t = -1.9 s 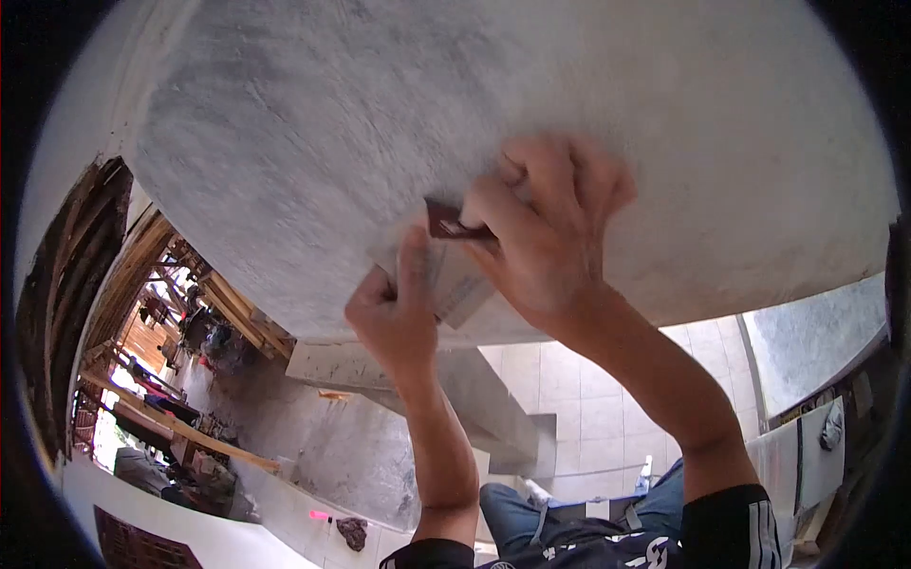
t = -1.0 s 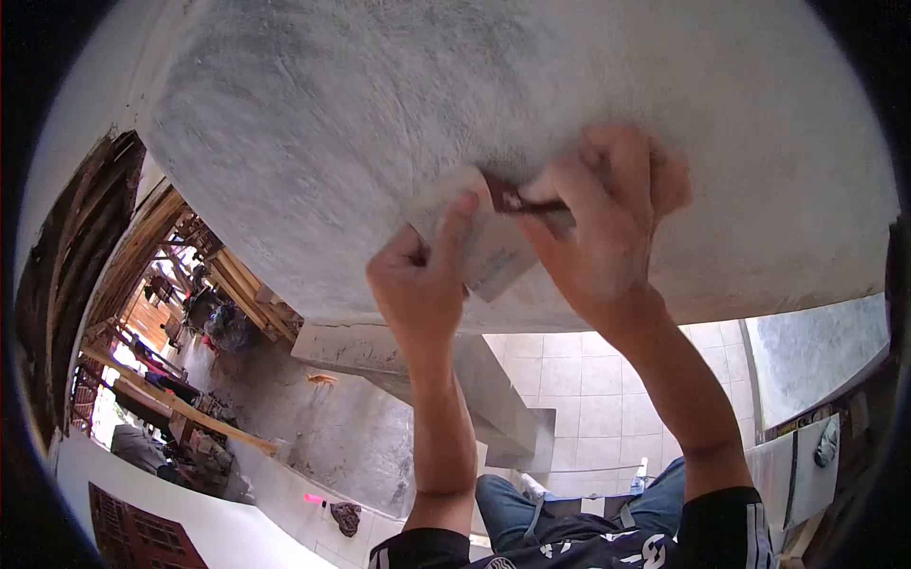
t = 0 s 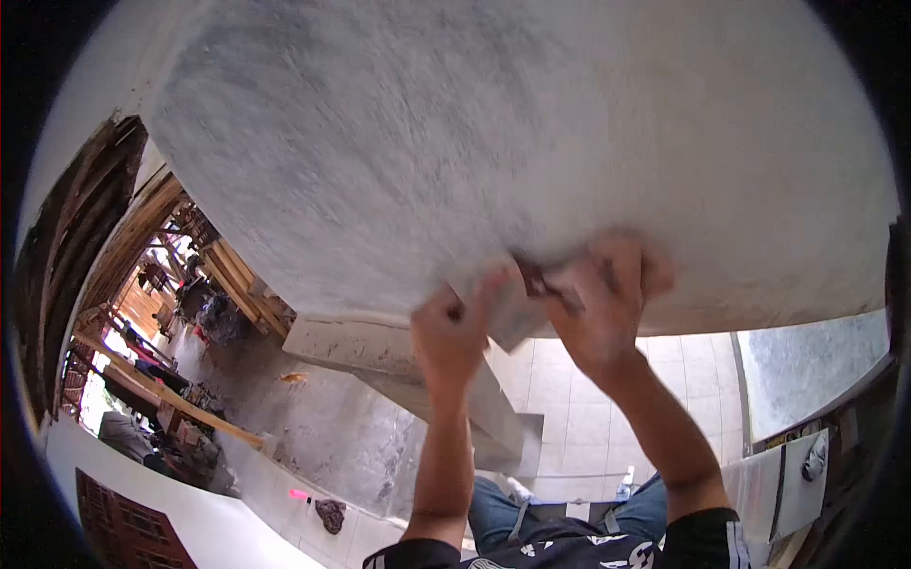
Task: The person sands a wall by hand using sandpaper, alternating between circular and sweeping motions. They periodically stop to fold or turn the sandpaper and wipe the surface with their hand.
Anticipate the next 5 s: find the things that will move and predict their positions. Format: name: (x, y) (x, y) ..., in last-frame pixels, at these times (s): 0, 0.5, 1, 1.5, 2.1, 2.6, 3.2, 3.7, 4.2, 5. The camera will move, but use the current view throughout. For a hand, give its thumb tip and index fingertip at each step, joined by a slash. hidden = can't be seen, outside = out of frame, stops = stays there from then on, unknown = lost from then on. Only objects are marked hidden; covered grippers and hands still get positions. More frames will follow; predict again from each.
folded sandpaper sheet: (505, 299) (467, 206) (524, 332) (535, 383) (544, 416) (559, 334) (531, 309) (554, 336) (543, 315) (520, 298)
left hand: (496, 271)/(487, 297) (459, 186)/(450, 227) (516, 310)/(504, 337) (518, 373)/(512, 377) (545, 430)/(546, 437) (543, 437)/(546, 436) (527, 443)/(527, 445) (506, 454)/(505, 455) (513, 451)/(512, 451) (521, 452)/(519, 452)
right hand: (535, 287)/(563, 287) (505, 185)/(541, 186) (545, 316)/(570, 324) (569, 381)/(579, 365) (548, 398)/(569, 397) (553, 322)/(565, 318) (517, 299)/(546, 303) (536, 305)/(570, 314) (530, 303)/(554, 305) (512, 294)/(533, 291)

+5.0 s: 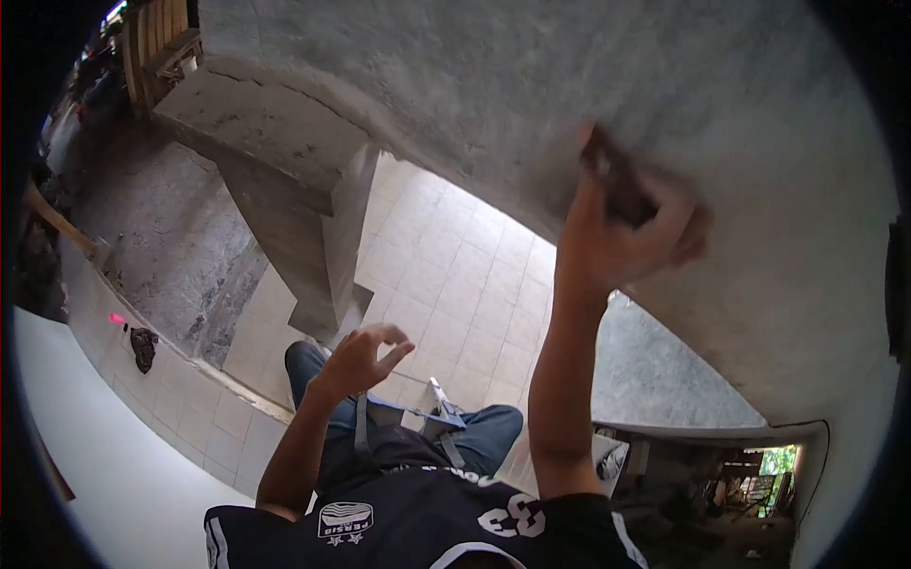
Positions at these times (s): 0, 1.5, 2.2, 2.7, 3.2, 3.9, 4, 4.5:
folded sandpaper sheet: (591, 174) (588, 172) (556, 190) (515, 161) (574, 119) (546, 167) (588, 88) (572, 87)
left hand: (411, 348)/(403, 345) (422, 353)/(415, 348) (624, 279)/(586, 194) (576, 187)/(573, 143) (621, 172)/(625, 107) (595, 195)/(613, 142) (632, 160)/(655, 102) (617, 169)/(628, 102)
right hand: (580, 162)/(618, 179) (573, 172)/(613, 193) (585, 242)/(603, 232) (523, 321)/(547, 282) (475, 385)/(493, 353) (460, 387)/(475, 363) (445, 389)/(457, 369) (414, 413)/(417, 406)

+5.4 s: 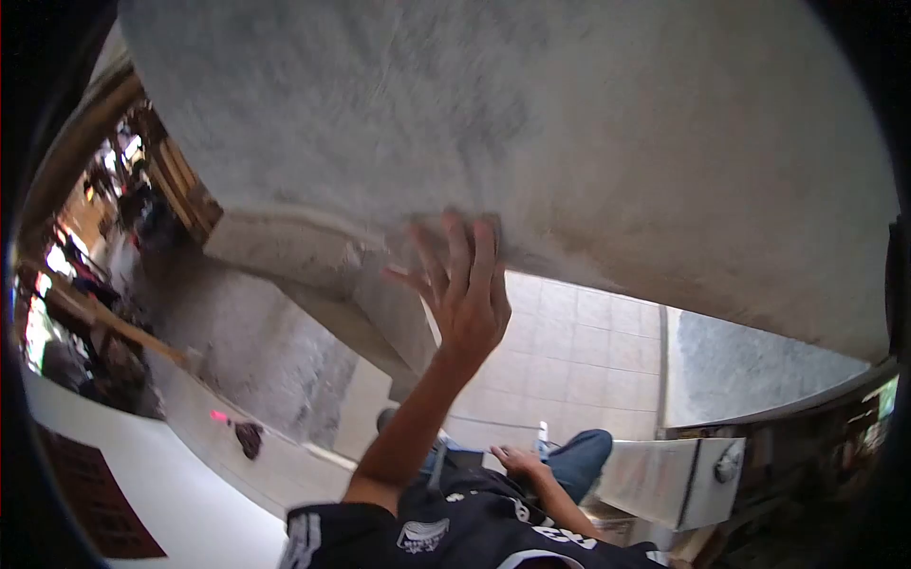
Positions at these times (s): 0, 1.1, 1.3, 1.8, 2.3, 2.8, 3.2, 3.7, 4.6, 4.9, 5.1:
folded sandpaper sheet: (453, 242) (433, 239) (403, 182) (402, 189) (441, 245) (446, 192) (436, 181) (438, 139) (496, 351) (489, 389) (499, 390)
left hand: (497, 246)/(475, 198) (477, 244)/(446, 198) (466, 203)/(427, 152) (463, 213)/(428, 161) (486, 253)/(459, 206) (511, 208)/(480, 152) (517, 202)/(489, 148) (531, 176)/(497, 110) (502, 372)/(503, 348) (470, 380)/(481, 380) (475, 390)/(481, 393)
right hand: (491, 452)/(497, 449) (493, 449)/(500, 450) (492, 451)/(499, 452) (492, 450)/(499, 450) (494, 448)/(500, 448) (491, 449)/(499, 449) (491, 453)/(496, 447) (491, 453)/(496, 450) (506, 421)/(507, 415) (502, 403)/(488, 405) (508, 402)/(505, 398)

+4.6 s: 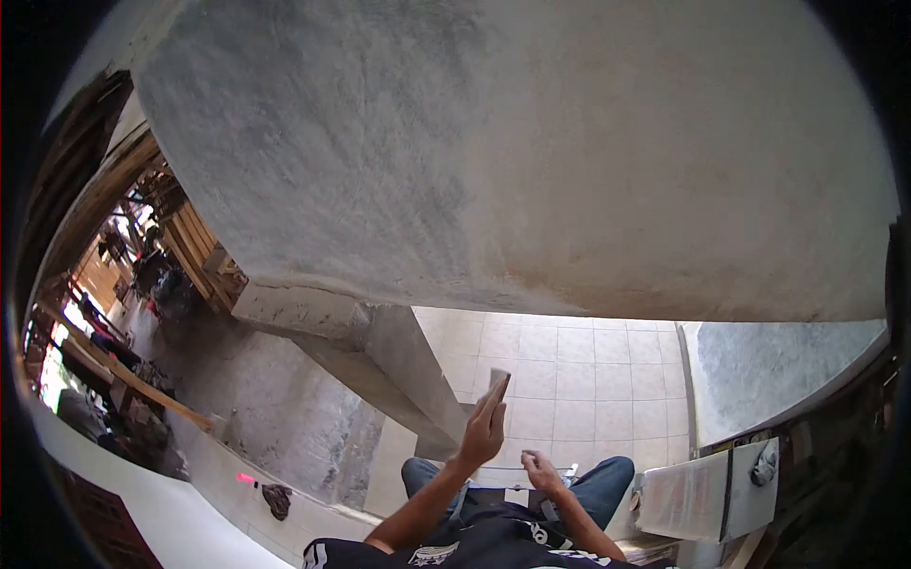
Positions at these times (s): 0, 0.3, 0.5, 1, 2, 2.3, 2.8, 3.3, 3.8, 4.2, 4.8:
folded sandpaper sheet: (497, 387) (499, 425) (509, 426) (557, 417) outside outside outside outside hidden outside outside
left hand: (504, 405)/(503, 383) (480, 419)/(492, 419) (487, 428)/(494, 431) (523, 435)/(535, 437) (486, 423)/(494, 426) (481, 422)/(488, 425) (486, 432)/(489, 434) (488, 432)/(488, 432) (492, 433)/(488, 431) (499, 430)/(497, 430) (523, 442)/(521, 434)
right hand: (521, 456)/(523, 451) (513, 437)/(502, 442) (516, 434)/(515, 432) (534, 425)/(562, 399) outside outside outside unknown

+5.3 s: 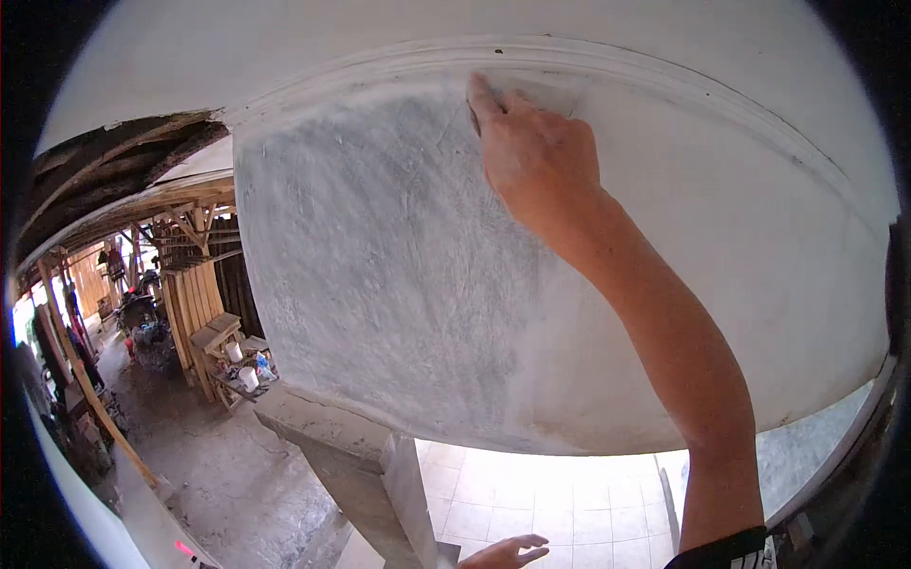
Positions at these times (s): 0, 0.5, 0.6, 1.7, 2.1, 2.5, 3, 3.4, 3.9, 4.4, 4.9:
folded sandpaper sheet: (524, 102) (550, 114) (535, 112) (507, 149) (490, 160) (437, 163) (426, 128) (446, 140) (434, 144) (437, 165) (436, 143)
left hand: (542, 554)/(542, 545) (518, 561)/(516, 553) (510, 565)/(504, 562) (478, 152)/(445, 134) (463, 179)/(439, 159) (533, 173)/(464, 133) (501, 131)/(486, 84) (505, 152)/(497, 104) (490, 148)/(480, 105) (499, 164)/(489, 120) (507, 147)/(497, 104)
right hand: (508, 141)/(485, 87) (524, 136)/(502, 98) (519, 131)/(500, 98) (510, 226)/(496, 179) (539, 144)/(544, 129) (512, 171)/(505, 143) (553, 505)/(544, 491) (508, 552)/(498, 538) outside outside outside

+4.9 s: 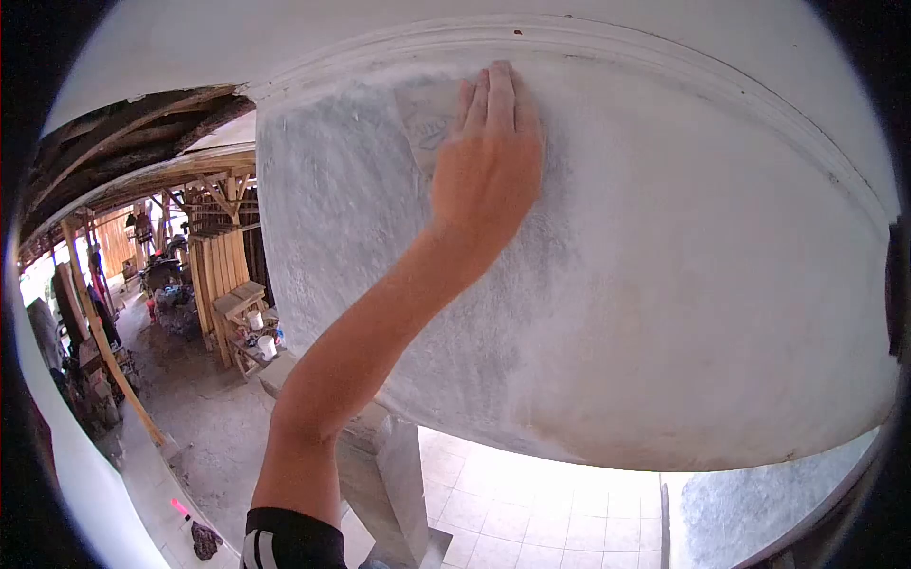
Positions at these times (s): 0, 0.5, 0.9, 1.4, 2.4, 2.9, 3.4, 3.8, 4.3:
folded sandpaper sheet: (448, 121) (436, 116) (457, 129) (480, 121) (496, 118) (495, 132) (484, 126) (485, 116) (504, 149)
left hand: (523, 129)/(514, 84) (505, 123)/(499, 80) (513, 126)/(501, 81) (534, 126)/(534, 76) (552, 130)/(555, 81) (547, 135)/(556, 92) (534, 141)/(541, 96) (532, 127)/(533, 80) (544, 150)/(554, 104)

